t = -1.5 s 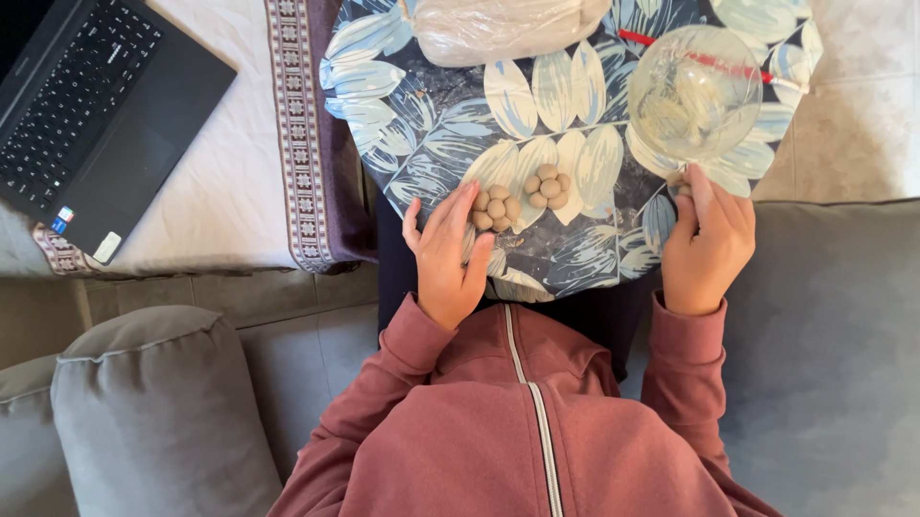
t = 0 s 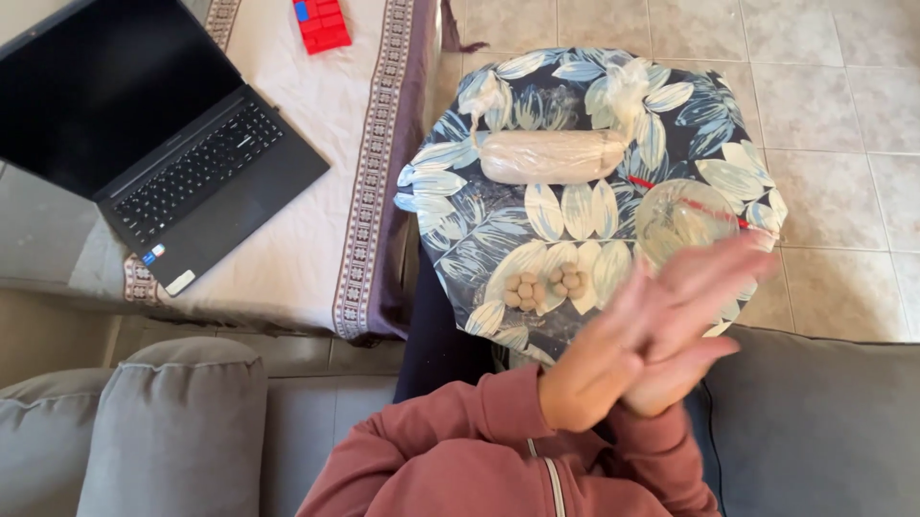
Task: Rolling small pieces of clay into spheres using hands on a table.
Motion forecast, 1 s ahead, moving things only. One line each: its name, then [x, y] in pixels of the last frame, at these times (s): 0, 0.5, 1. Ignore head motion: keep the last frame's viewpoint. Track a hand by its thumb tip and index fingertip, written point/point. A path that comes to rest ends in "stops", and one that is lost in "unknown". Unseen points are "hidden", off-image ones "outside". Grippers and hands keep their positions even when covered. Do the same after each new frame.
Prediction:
left hand: [656, 358]/[661, 287] [701, 409]/[741, 323] [638, 328]/[653, 280]
right hand: [718, 322]/[744, 255] [723, 393]/[753, 336] [720, 351]/[775, 281]

